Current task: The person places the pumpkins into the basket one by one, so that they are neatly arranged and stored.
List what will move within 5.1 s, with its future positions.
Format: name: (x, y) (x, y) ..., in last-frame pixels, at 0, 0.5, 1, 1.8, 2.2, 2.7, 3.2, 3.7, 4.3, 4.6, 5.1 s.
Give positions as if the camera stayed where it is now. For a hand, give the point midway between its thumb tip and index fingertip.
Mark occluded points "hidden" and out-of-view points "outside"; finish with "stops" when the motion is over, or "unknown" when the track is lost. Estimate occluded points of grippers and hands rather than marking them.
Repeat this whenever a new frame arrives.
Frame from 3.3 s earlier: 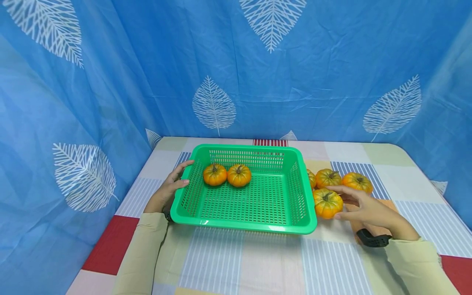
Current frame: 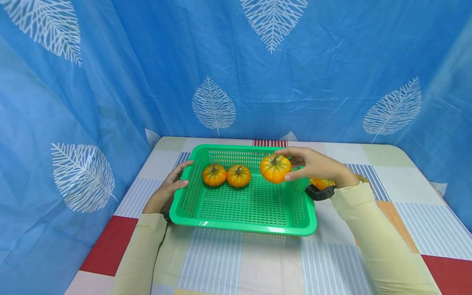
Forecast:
small orange pumpkin: (275, 168) (265, 166) (263, 169) (263, 176) stops
right hand: (281, 166) (270, 164) (268, 167) (266, 173) (267, 174) (268, 175) (269, 170) (270, 166) (280, 162) (288, 163) (306, 165)

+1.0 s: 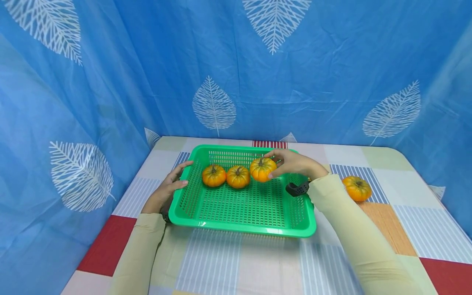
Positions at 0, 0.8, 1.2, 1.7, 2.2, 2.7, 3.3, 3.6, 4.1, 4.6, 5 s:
small orange pumpkin: (263, 170) (263, 177) stops
right hand: (268, 168) (266, 174) (267, 175) (268, 177) (269, 171) (270, 167) (280, 164) (288, 165) (307, 167) (326, 168) (342, 166)

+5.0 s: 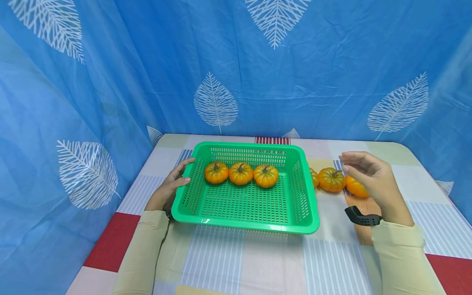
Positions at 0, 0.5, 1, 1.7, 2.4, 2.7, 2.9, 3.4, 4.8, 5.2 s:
small orange pumpkin: (357, 187) (357, 187) (357, 187) (357, 187) (365, 185) (366, 185) (367, 183) (370, 178) (355, 167) (347, 170)
right hand: (346, 162) (364, 158) (374, 162) (369, 174) (366, 178) (366, 178) (368, 176) (369, 170) (350, 165) (341, 168)

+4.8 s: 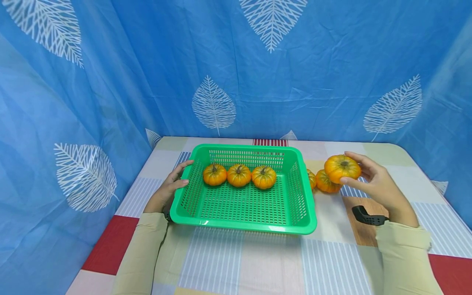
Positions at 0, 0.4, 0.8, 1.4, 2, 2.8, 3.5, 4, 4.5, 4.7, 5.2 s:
small orange pumpkin: (342, 169) (333, 172) (324, 175) (311, 179) (296, 179) (269, 178) (250, 181) (239, 183) (231, 184) (228, 185) (223, 189)
right hand: (346, 165) (338, 168) (329, 172) (313, 177) (297, 177) (270, 177) (249, 179) (238, 181) (231, 182) (227, 182) (223, 187)

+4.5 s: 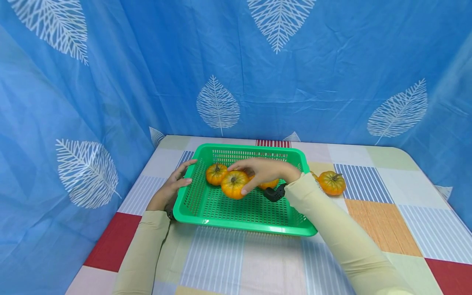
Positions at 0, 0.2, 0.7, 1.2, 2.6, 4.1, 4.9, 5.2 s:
small orange pumpkin: (235, 184) (232, 185) (227, 190) (222, 195) (212, 197) stops
right hand: (235, 182) (231, 183) (226, 187) (222, 193) (211, 194) (218, 178) (230, 168) (237, 167)

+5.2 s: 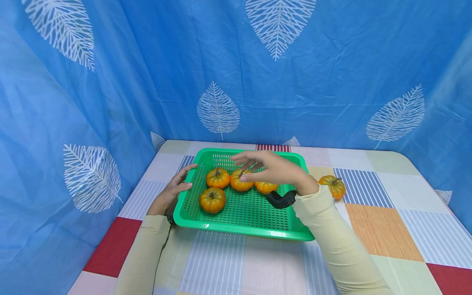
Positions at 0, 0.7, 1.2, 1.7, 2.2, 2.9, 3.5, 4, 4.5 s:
right hand: (237, 170) (259, 164) (276, 161) (291, 161) (310, 160) (327, 158) (337, 158) (341, 164) (341, 172)

